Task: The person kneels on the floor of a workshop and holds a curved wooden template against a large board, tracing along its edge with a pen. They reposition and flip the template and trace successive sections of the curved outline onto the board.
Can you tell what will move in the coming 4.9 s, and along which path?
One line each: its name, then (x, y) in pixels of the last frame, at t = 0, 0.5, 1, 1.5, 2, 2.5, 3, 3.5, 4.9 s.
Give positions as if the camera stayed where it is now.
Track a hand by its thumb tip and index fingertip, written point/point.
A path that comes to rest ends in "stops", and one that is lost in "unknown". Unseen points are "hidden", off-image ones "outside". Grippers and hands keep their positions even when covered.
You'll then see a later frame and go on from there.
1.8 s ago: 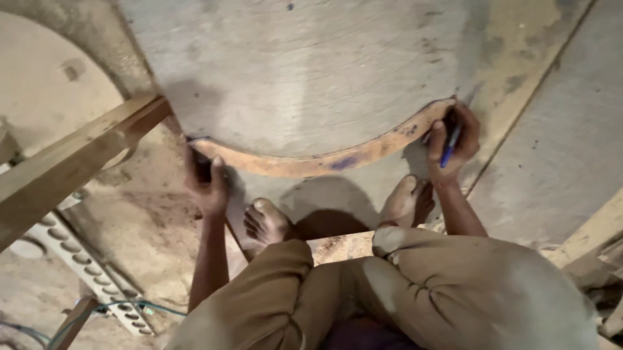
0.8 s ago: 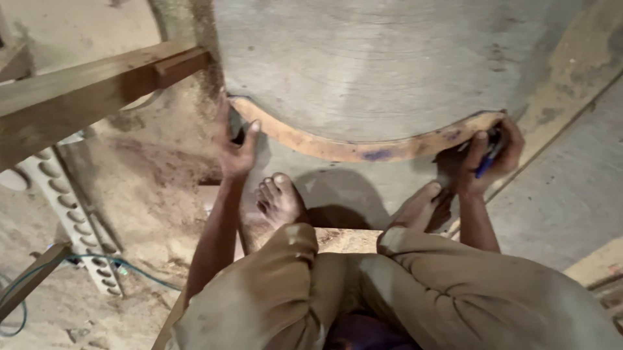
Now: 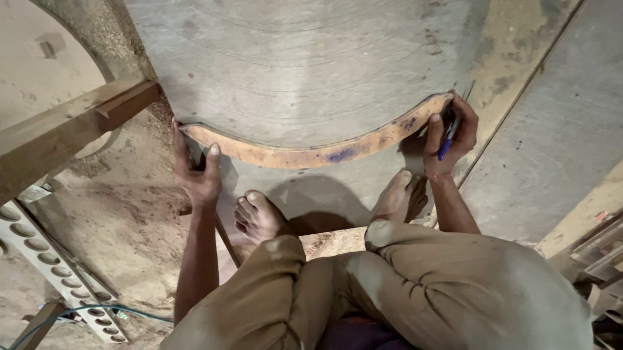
curved wooden template: (318, 157) (318, 157) (320, 158) (318, 158) (326, 153) (303, 160) (298, 159) (309, 158) (316, 154)
blue-capped pen: (453, 131) (452, 132) (451, 130) (420, 168) (371, 177) (220, 109) (213, 119) (325, 150) (445, 168)
left hand: (215, 146)/(178, 124) (215, 146)/(176, 124) (214, 144)/(175, 122) (275, 168)/(260, 139) (340, 194)/(331, 162) (331, 202)/(327, 168) (324, 200)/(321, 164) (330, 197)/(326, 166) (313, 194)/(325, 177)
right hand: (438, 115)/(457, 99) (438, 116)/(457, 100) (434, 119)/(454, 100) (406, 147)/(431, 125) (357, 176)/(354, 159) (208, 123)/(200, 120) (209, 125)/(202, 123) (320, 155)/(311, 150) (416, 160)/(411, 158)

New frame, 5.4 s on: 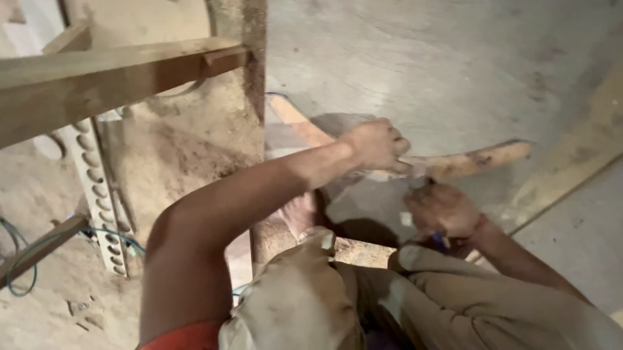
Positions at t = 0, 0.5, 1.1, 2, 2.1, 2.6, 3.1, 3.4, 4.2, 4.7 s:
curved wooden template: (399, 167) (414, 170) (411, 167) (399, 163) (400, 163) (391, 162) (394, 163) (383, 163) stops
blue-capped pen: (436, 231) (280, 131) (272, 139) (533, 208) (562, 198) (555, 190) (524, 222) (529, 194) (565, 172) (481, 146)
left hand: (383, 161)/(408, 173) (391, 163)/(397, 163) (394, 167)/(397, 164) (378, 154)/(402, 172) (380, 154)/(404, 172) (385, 152)/(404, 165) (373, 144)/(409, 164) (302, 115)/(281, 94) (282, 122)/(249, 94) (289, 214)/(277, 191)
right hand: (416, 205)/(408, 195) (281, 153)/(280, 136) (274, 131)/(274, 120) (508, 186)/(505, 180) (539, 170)/(533, 164) (547, 165)/(547, 160) (519, 184)/(524, 178) (527, 166)/(548, 153) (537, 150)/(583, 133) (458, 140)/(456, 121)

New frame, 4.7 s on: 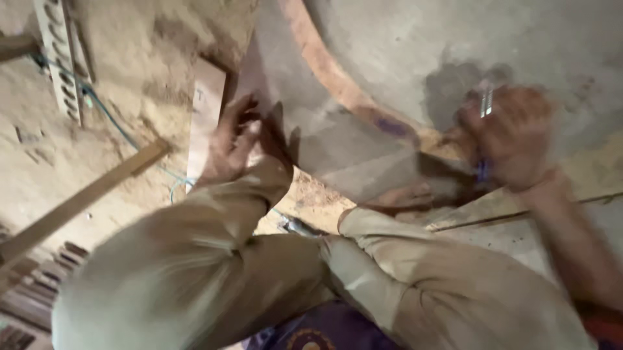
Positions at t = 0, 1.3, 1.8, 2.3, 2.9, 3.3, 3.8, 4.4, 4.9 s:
curved wooden template: (370, 113) (370, 113) (372, 108) (373, 112) (356, 127) (353, 127) (362, 127) (361, 128) (353, 127)
blue-capped pen: (484, 136) hidden (479, 211) (484, 194) (471, 208) (466, 209) (459, 211) (464, 209) (469, 209)
left hand: (254, 127)/(248, 96) (278, 34)/outside (290, 8)/outside (295, 18)/outside (281, 40)/outside (277, 43)/outside (283, 50)/outside (282, 49)/outside (283, 49)/outside
right hand: (465, 120)/(475, 97) (457, 299)/(484, 307) (491, 192)/(525, 194) (496, 172)/(533, 175) (472, 185)/(503, 188) (468, 185)/(497, 187) (451, 186)/(470, 181) (461, 182)/(494, 186) (469, 183)/(500, 186)

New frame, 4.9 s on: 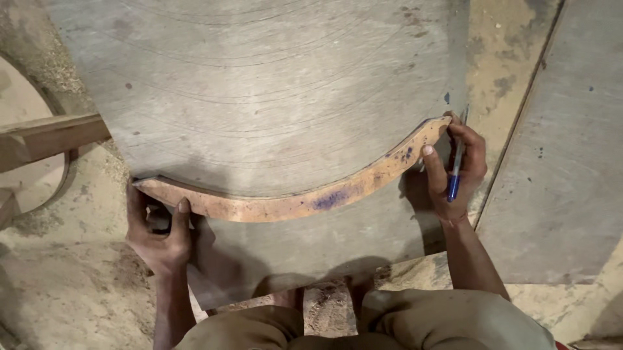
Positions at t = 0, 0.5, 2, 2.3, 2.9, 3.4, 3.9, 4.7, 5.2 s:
curved wooden template: (304, 204) (304, 204) (309, 197) (306, 198) (285, 204) (298, 202) (303, 201) (316, 195) (318, 194)
blue-capped pen: (458, 165) (457, 163) (155, 148) (139, 156) (276, 193) (423, 122) (468, 76) (421, 234) (339, 275)
left hand: (184, 201)/(133, 177) (184, 201)/(133, 177) (307, 239)/(303, 208) (308, 239)/(302, 209) (317, 244)/(304, 211) (327, 243)/(308, 205) (324, 243)/(307, 206) (294, 199)/(309, 193) (319, 188)/(351, 189)
right hand: (429, 148)/(453, 126) (430, 147)/(454, 125) (141, 177)/(140, 169) (133, 181)/(132, 180) (267, 206)/(258, 203) (405, 146)/(397, 145) (441, 113)/(436, 106) (391, 213)/(383, 194) (320, 256)/(312, 250)

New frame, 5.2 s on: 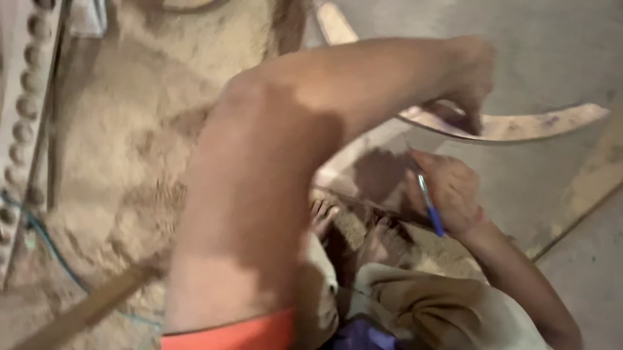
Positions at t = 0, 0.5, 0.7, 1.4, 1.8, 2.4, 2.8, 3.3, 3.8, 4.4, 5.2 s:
curved wooden template: (438, 121) (456, 127) (452, 126) (443, 119) (442, 118) (443, 117) (445, 119) (443, 117) (440, 117) (424, 144) (421, 150)
blue-capped pen: (426, 194) (438, 186) (442, 182) (458, 169) (589, 168) outside (568, 170) (613, 160) (599, 152) (585, 173) hidden
left hand: (450, 110)/(479, 127) (451, 129)/(471, 141) (461, 131)/(475, 141) (465, 125)/(458, 130) (459, 119)/(446, 125) (440, 99)/(471, 135) (448, 109)/(464, 127) (402, 48)/(440, 3) (334, 46)/(310, 2) (325, 94)/(302, 44) (325, 97)/(295, 46)
right hand: (417, 169)/(417, 154) (343, 129)/(340, 122) (338, 124)/(336, 117) (442, 149)/(442, 142) (559, 147)/(553, 144) outside/(620, 124) (564, 152)/(562, 145) (618, 137)/outside (591, 129)/(620, 119) (573, 154)/(600, 141) (532, 159)/(546, 152)

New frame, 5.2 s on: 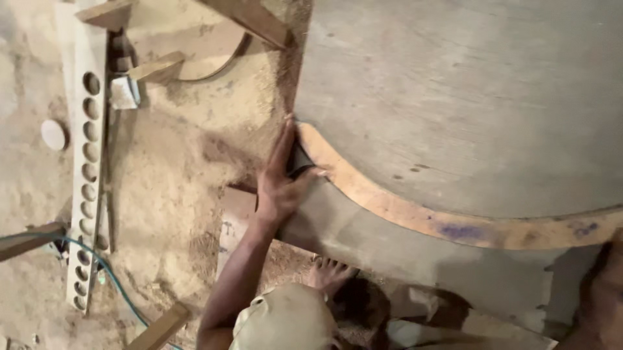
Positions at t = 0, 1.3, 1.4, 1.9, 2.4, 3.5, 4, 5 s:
curved wooden template: (433, 224) (428, 216) (430, 217) (431, 219) (430, 218) (429, 219) (427, 214) (421, 212)
blue-capped pen: hidden outside outside outside outside (458, 164) (321, 83) outside
left hand: (322, 168)/(286, 123) (323, 159)/(297, 114) (323, 158)/(296, 112) (321, 164)/(295, 123) (326, 164)/(290, 114) (430, 295)/(433, 235) (419, 292)/(429, 235) (431, 290)/(443, 229)
right hand: (586, 234)/(609, 225) outside outside outside (601, 232)/(622, 225) (417, 155)/(413, 141) (303, 105)/(303, 100) (603, 208)/(597, 201)

